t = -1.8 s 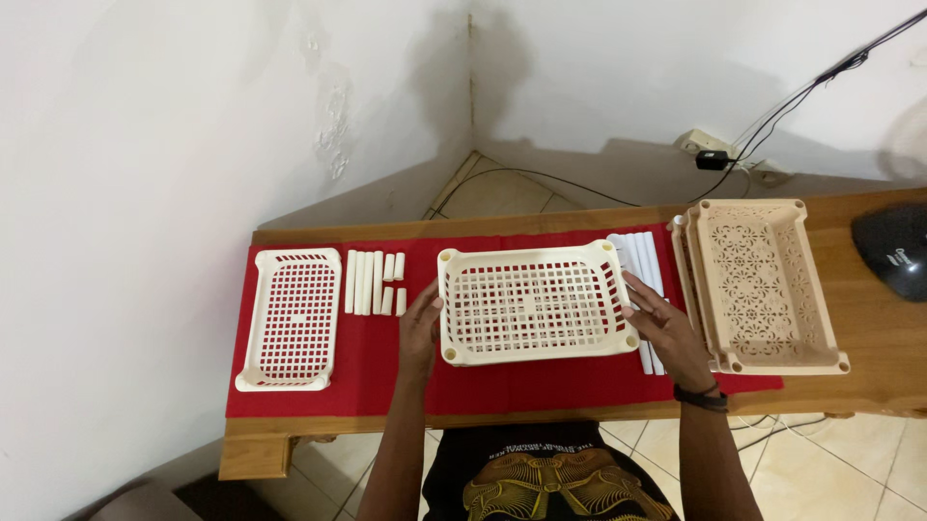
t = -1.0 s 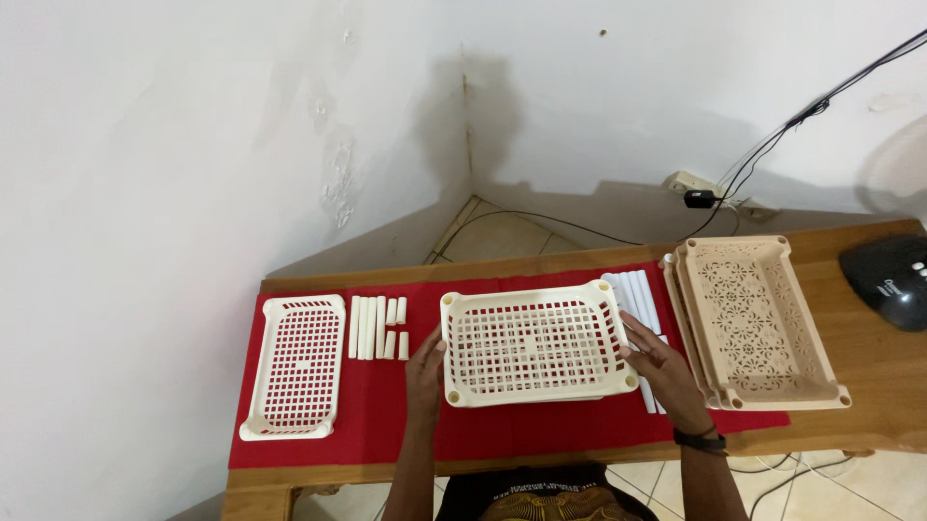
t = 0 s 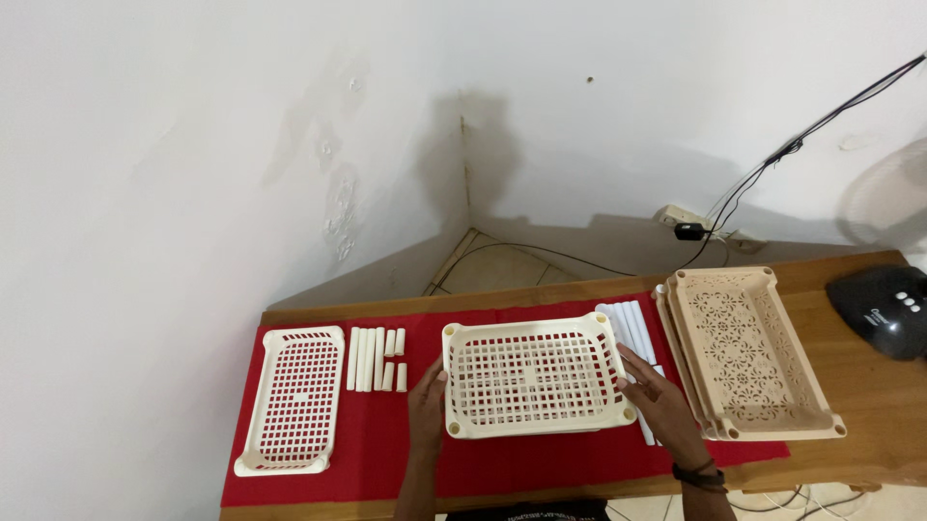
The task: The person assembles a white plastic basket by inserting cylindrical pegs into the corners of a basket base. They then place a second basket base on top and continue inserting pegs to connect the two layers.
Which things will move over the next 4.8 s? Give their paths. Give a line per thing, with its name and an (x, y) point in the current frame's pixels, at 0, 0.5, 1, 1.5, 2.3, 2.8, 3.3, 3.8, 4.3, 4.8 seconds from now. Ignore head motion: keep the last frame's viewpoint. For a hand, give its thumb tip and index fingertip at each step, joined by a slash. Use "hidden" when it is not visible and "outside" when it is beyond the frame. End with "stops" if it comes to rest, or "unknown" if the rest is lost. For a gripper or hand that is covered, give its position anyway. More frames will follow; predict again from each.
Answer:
left hand: (444, 373)/(448, 357) (448, 376)/(452, 359) (449, 378)/(454, 364) (444, 389)/(461, 374) (427, 386)/(460, 374) (434, 383)/(469, 375) (451, 396)/(463, 386) (451, 398)/(456, 386) stops

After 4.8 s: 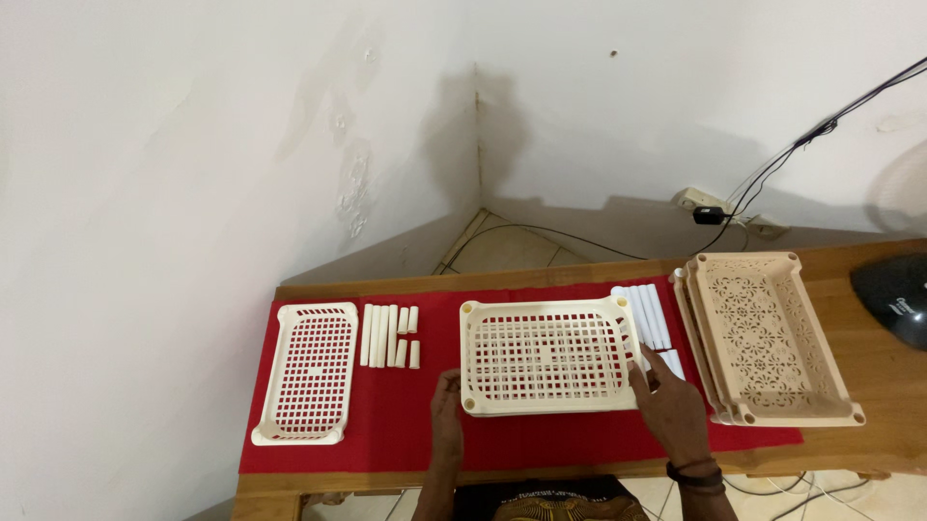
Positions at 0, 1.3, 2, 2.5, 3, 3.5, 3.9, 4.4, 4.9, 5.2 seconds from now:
left hand: (459, 385)/(466, 371) (461, 302)/(468, 305) (457, 303)/(466, 310) (458, 303)/(465, 311) stops
right hand: (630, 368)/(641, 342) (629, 365)/(641, 343) (626, 364)/(639, 342) (627, 365)/(640, 342) (635, 331)/(646, 319) (613, 292)/(618, 294) (614, 289)/(614, 290) (617, 287)/(604, 290) (617, 287)/(603, 296) (614, 288)/(604, 302)

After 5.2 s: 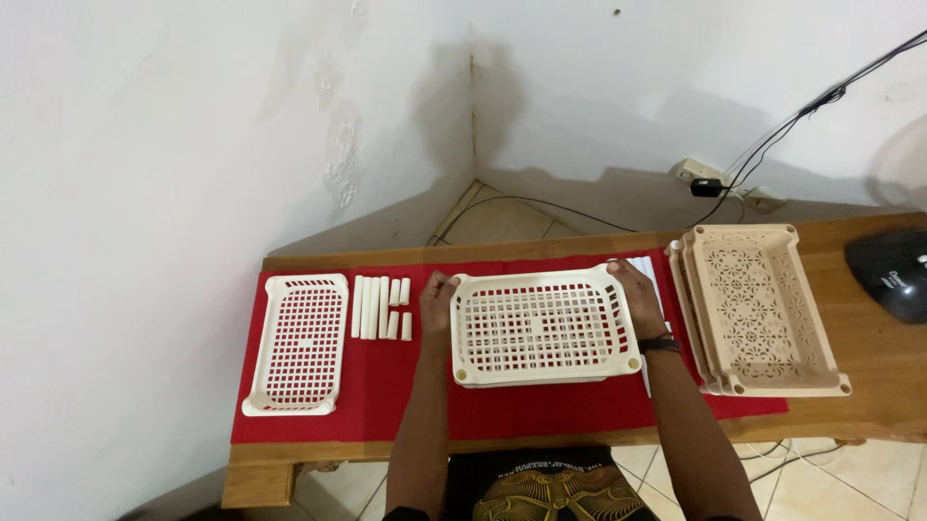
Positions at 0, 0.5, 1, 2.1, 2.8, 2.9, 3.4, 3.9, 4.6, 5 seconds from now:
white lattice plastic basket tray: (539, 326) (538, 326) (538, 327) (546, 346) (543, 349) (546, 347) (547, 341) stops
left hand: (455, 278)/(456, 290) (457, 277)/(456, 284) (457, 279)/(458, 279) (466, 288)/(465, 315) (468, 293)/(466, 316) (468, 291)/(464, 315) (468, 286)/(468, 309) (463, 287)/(485, 307) (463, 279)/(479, 301) (460, 279)/(467, 301)
right hand: (613, 266)/(602, 280) (611, 265)/(603, 276) (610, 267)/(600, 274) (613, 285)/(611, 294) (611, 284)/(614, 295) (610, 282)/(612, 293) (615, 277)/(608, 294) (617, 281)/(599, 303) stops

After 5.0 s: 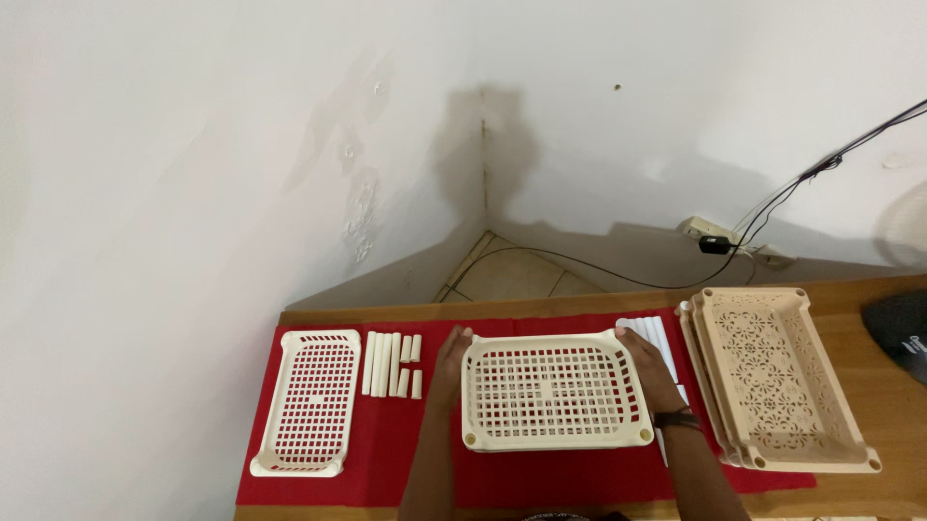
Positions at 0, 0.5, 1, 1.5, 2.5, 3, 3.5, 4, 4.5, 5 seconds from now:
left hand: (466, 330)/(473, 351) (465, 328)/(481, 344) (466, 332)/(481, 345) (474, 333)/(468, 338) (493, 304)/(479, 317) (555, 422)/(530, 373) (541, 434)/(514, 388) (556, 439)/(532, 393) (555, 397)/(531, 349) (552, 391)/(528, 344)
right hand: (621, 328)/(607, 348) (623, 325)/(600, 338) (623, 331)/(602, 345) (620, 328)/(612, 336) (587, 306)/(609, 307) (573, 422)/(594, 371) (571, 432)/(597, 378) (573, 434)/(593, 384) (563, 396)/(582, 346) (556, 385)/(574, 337)

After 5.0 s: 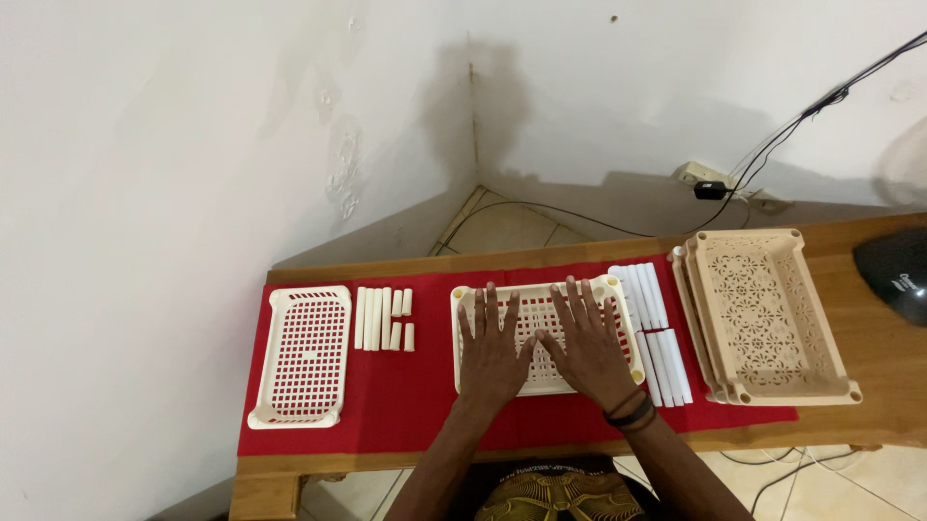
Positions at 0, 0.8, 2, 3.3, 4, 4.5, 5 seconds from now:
left hand: (535, 337)/(511, 294) (527, 338)/(501, 292) (460, 353)/(429, 316) (458, 362)/(479, 374) (466, 374)/(482, 373) (467, 375)/(477, 378) (468, 377)/(450, 343)
right hand: (539, 332)/(557, 287) (535, 337)/(554, 288) (467, 367)/(477, 315) (473, 379)/(477, 369) (472, 378)/(483, 371) (473, 381)/(477, 369) (474, 383)/(473, 342)

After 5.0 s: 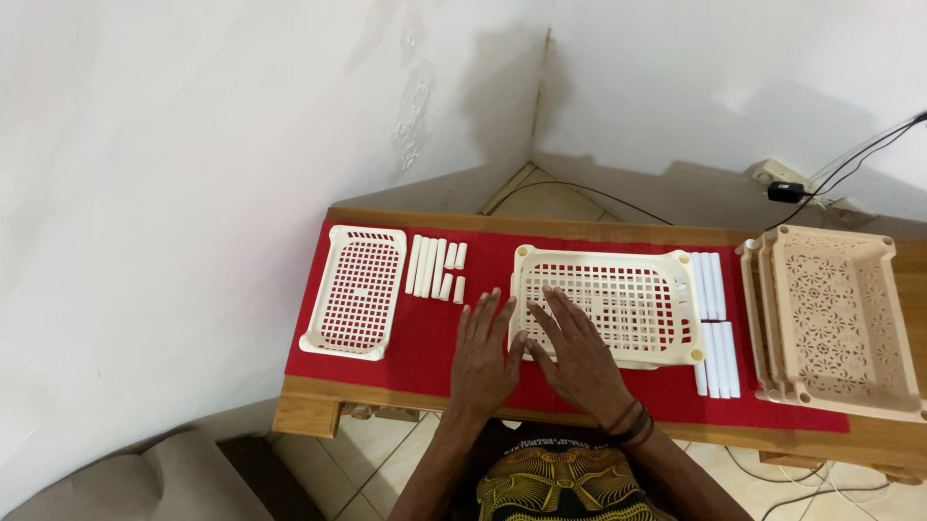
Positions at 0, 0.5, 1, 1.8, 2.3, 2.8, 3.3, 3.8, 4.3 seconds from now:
left hand: (524, 334)/(509, 300) (607, 341)/(598, 301) (669, 365)/(669, 325) (679, 355)/(686, 342) (679, 358)/(679, 350) (673, 362)/(682, 345) (672, 344)/(682, 337) (675, 347)/(681, 345) (678, 350)/(686, 341)
right hand: (528, 342)/(532, 302) (609, 341)/(626, 297) (661, 369)/(691, 325) (651, 367)/(659, 346) (651, 368)/(650, 358) (655, 371)/(664, 352) (668, 357)/(657, 345) (665, 360)/(657, 355) (668, 359)/(666, 353)

